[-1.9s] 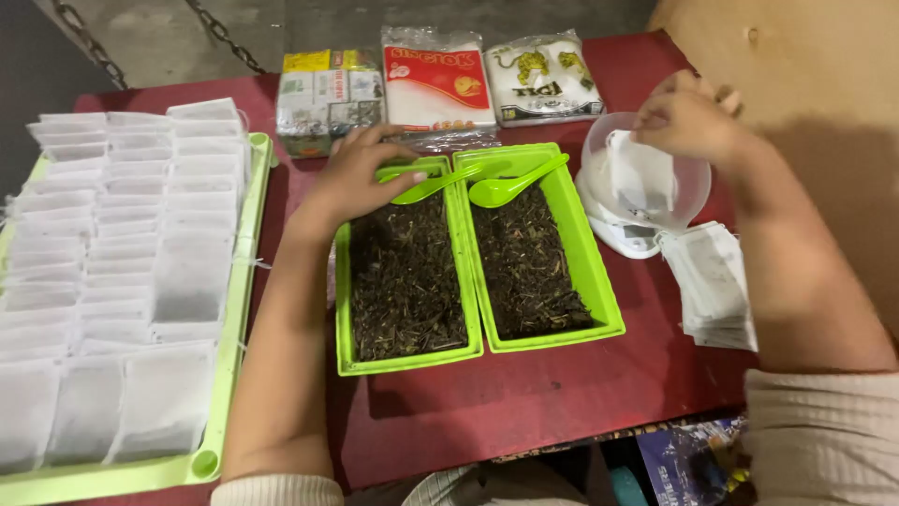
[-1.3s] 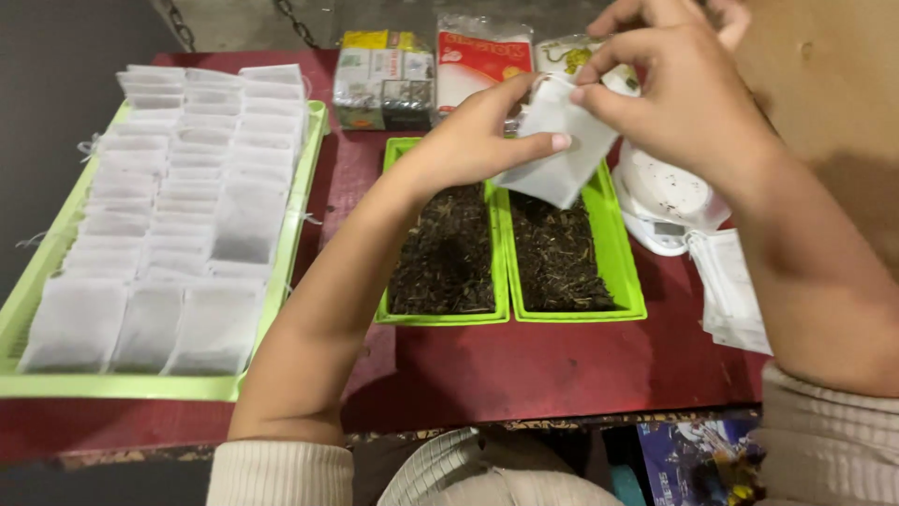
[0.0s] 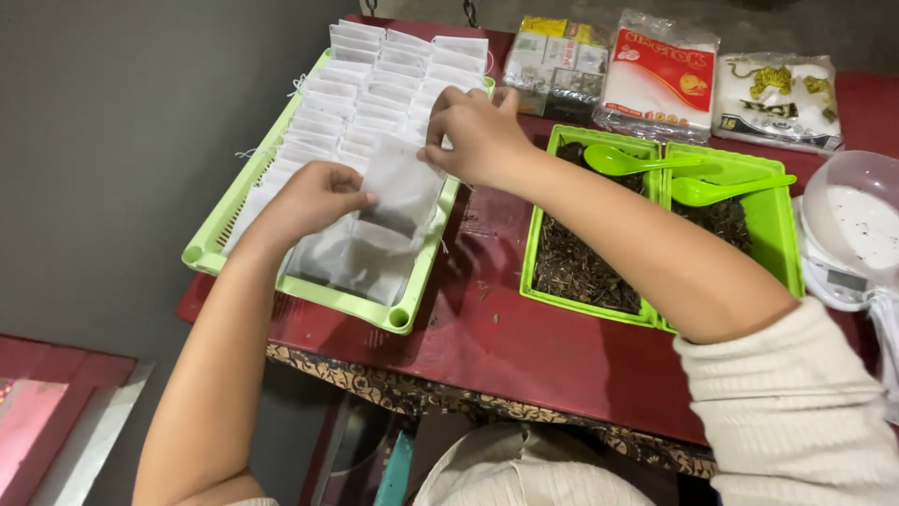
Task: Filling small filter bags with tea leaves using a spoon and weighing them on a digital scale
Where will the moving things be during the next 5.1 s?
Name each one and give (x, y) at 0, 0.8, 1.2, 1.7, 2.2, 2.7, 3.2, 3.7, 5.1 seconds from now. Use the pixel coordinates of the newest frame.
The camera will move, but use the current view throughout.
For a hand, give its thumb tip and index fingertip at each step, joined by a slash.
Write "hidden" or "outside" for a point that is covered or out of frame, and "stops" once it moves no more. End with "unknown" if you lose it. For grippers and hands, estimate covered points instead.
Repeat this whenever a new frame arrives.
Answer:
filled white filter bag: (400, 190) (413, 195) (413, 190) stops
white drawstring filter bag: outside outside outside outside outside outside outside outside (709, 184)
left hand: (375, 199)/(350, 212) (398, 231)/(403, 185) (401, 228)/(404, 185) (421, 222)/(417, 174) (592, 252)/(609, 178) (713, 286)/(737, 210) (718, 252)/(727, 190) (678, 242)/(693, 180) (693, 160)/(679, 159)
right hand: (413, 160)/(434, 167) (435, 202)/(437, 188) (430, 226)/(427, 197) (445, 230)/(442, 199) (664, 221)/(661, 183) outside outside outside (733, 183)/(729, 150)

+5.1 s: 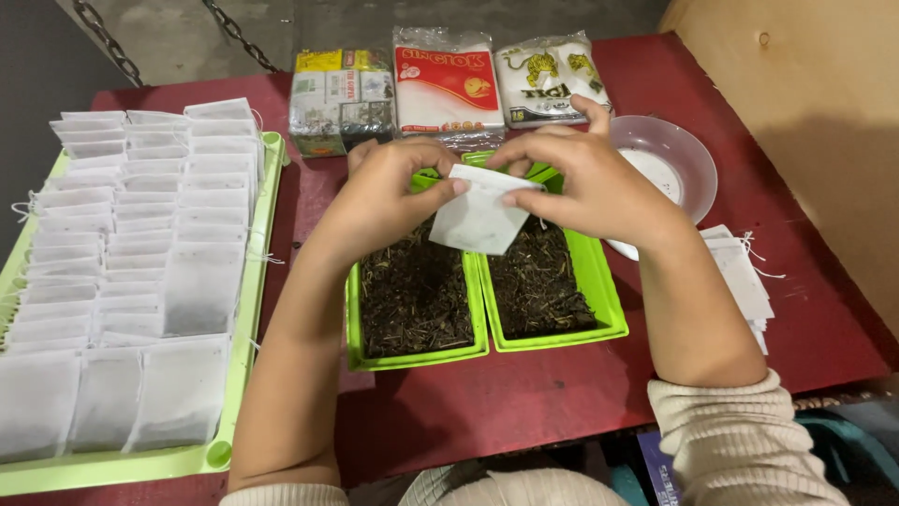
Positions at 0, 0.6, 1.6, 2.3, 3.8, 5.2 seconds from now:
white drawstring filter bag: (480, 211) (478, 200) (486, 233) (482, 224) (496, 230) (488, 223)
left hand: (465, 185)/(456, 186) (469, 195)/(462, 193) (466, 211)/(457, 208) (456, 216)/(470, 211) (485, 220)/(463, 206) (458, 208)/(473, 191)
right hand: (504, 201)/(491, 169) (495, 217)/(492, 198) (493, 221)/(512, 205) (493, 225)/(496, 213) (513, 217)/(531, 213) (512, 217)/(512, 215)

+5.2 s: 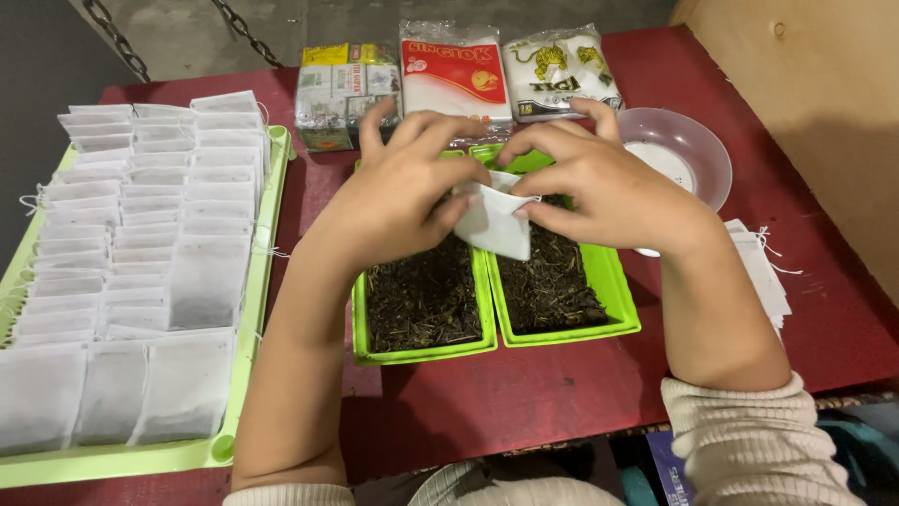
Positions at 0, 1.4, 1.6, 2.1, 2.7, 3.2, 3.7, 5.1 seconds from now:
white drawstring filter bag: (494, 216) (487, 231) (474, 230) (481, 231) (484, 225) (484, 223) (469, 240) (489, 163)
left hand: (464, 201)/(480, 183) (497, 253)/(493, 199) (472, 212)/(477, 197) (465, 215)/(471, 200) (478, 219)/(479, 208) (476, 210)/(480, 205) (483, 195)/(478, 197) (480, 185)/(452, 69)
right hand: (519, 210)/(519, 209) (500, 225)/(523, 205) (494, 226)/(514, 201) (504, 220)/(522, 201) (508, 223)/(514, 207) (515, 211)/(519, 200) (517, 233)/(520, 218) (519, 181)/(542, 176)

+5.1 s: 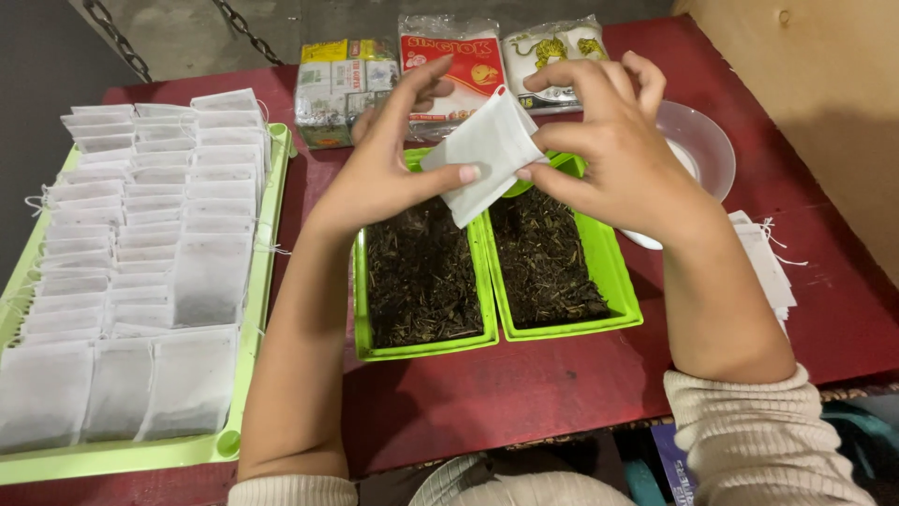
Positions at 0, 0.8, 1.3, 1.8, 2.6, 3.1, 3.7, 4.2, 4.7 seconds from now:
white drawstring filter bag: (485, 156) (487, 179) (483, 172) (383, 135) (390, 110) (401, 105) stops
green plastic spoon: hidden hidden hidden (438, 175) (462, 189) (459, 255) (455, 265) (461, 260) (470, 253)
left hand: (476, 177)/(446, 62) (492, 221)/(499, 128) (499, 193)/(507, 102) (424, 143)/(396, 85) (435, 125)/(395, 60) stops
right hand: (515, 173)/(538, 168) (488, 186)/(491, 170) (491, 182)/(488, 162) (495, 186)/(471, 153) (502, 163)/(485, 164) (479, 230)/(459, 235) (477, 252)/(463, 254) (482, 227)/(466, 236) (494, 206)/(472, 214)

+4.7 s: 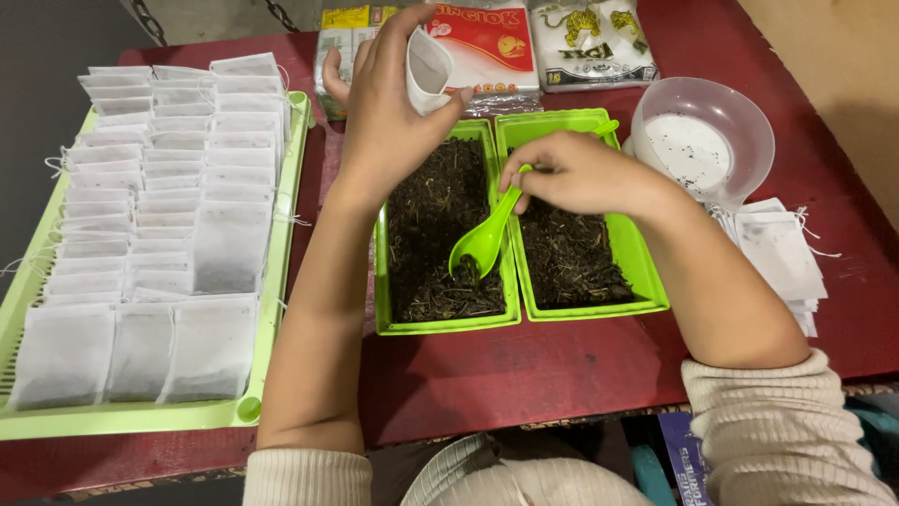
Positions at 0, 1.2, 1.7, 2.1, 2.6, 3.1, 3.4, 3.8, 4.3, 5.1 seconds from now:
white drawstring filter bag: (427, 76) (451, 131) (402, 83) (374, 56) (382, 60) (388, 63) (400, 68) (427, 94) (455, 133) (363, 63)
green plastic spoon: (492, 229) (512, 98) (505, 95) (461, 197) (475, 224) (482, 233) (493, 205) (523, 145) (539, 87) (488, 112)
left hand: (468, 95)/(434, 19) (485, 166)/(486, 81) (441, 94)/(415, 20) (418, 60)/(364, 11) (428, 66)/(377, 20) (434, 71)/(385, 17) (446, 86)/(401, 16) (459, 120)/(441, 52) (483, 167)/(482, 92) (403, 71)/(359, 10)
right hand: (519, 181)/(496, 189) (557, 103)/(552, 79) (574, 106)/(566, 89) (484, 179)/(471, 172) (509, 219)/(495, 219) (494, 201)/(488, 204) (509, 156)/(504, 157) (560, 90)/(562, 85) (602, 38)/(609, 41) (531, 90)/(537, 93)

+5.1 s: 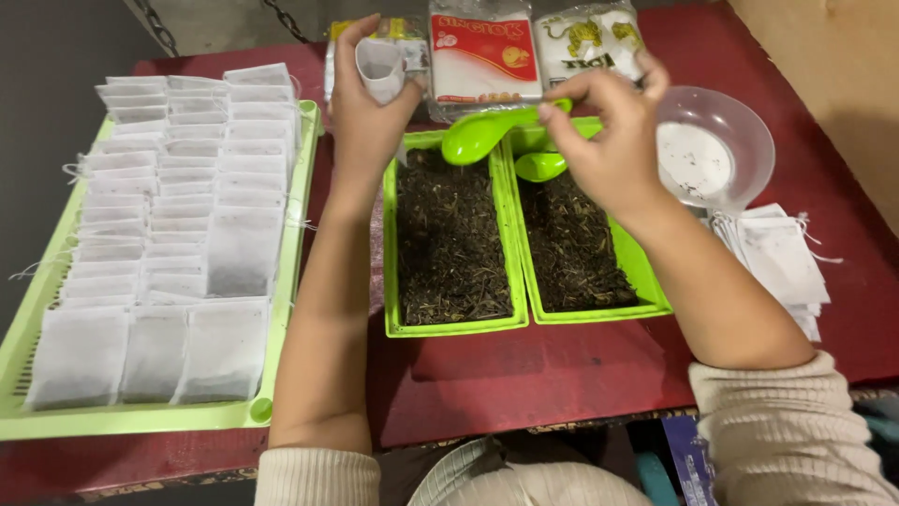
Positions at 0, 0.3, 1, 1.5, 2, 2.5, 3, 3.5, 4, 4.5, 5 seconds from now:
white drawstring filter bag: (381, 77) (380, 64) (397, 69) (403, 71) (404, 74) (419, 94) (405, 107) (418, 110) (446, 142) (439, 120) (440, 109)
green plastic spoon: (500, 125) (444, 143) (480, 196) (492, 197) (500, 188) (526, 116) (503, 164) (539, 100) (504, 52) (538, 49) (497, 166)
left hand: (419, 85)/(378, 28) (420, 71)/(371, 11) (437, 75)/(391, 9) (443, 84)/(404, 15) (439, 89)/(406, 29) (454, 112)/(426, 54) (440, 90)/(420, 34) (454, 115)/(439, 49) (481, 159)/(487, 127) (478, 135)/(459, 71) (500, 134)/(421, 29)
right hand: (542, 104)/(548, 107) (459, 170)/(468, 169) (506, 206)/(512, 203) (515, 186)/(520, 187) (548, 156)/(535, 154) (589, 78)/(579, 80) (536, 136)/(526, 131) (603, 63)/(595, 66) (567, 33)/(558, 21) (607, 58)/(607, 47) (537, 140)/(529, 137)

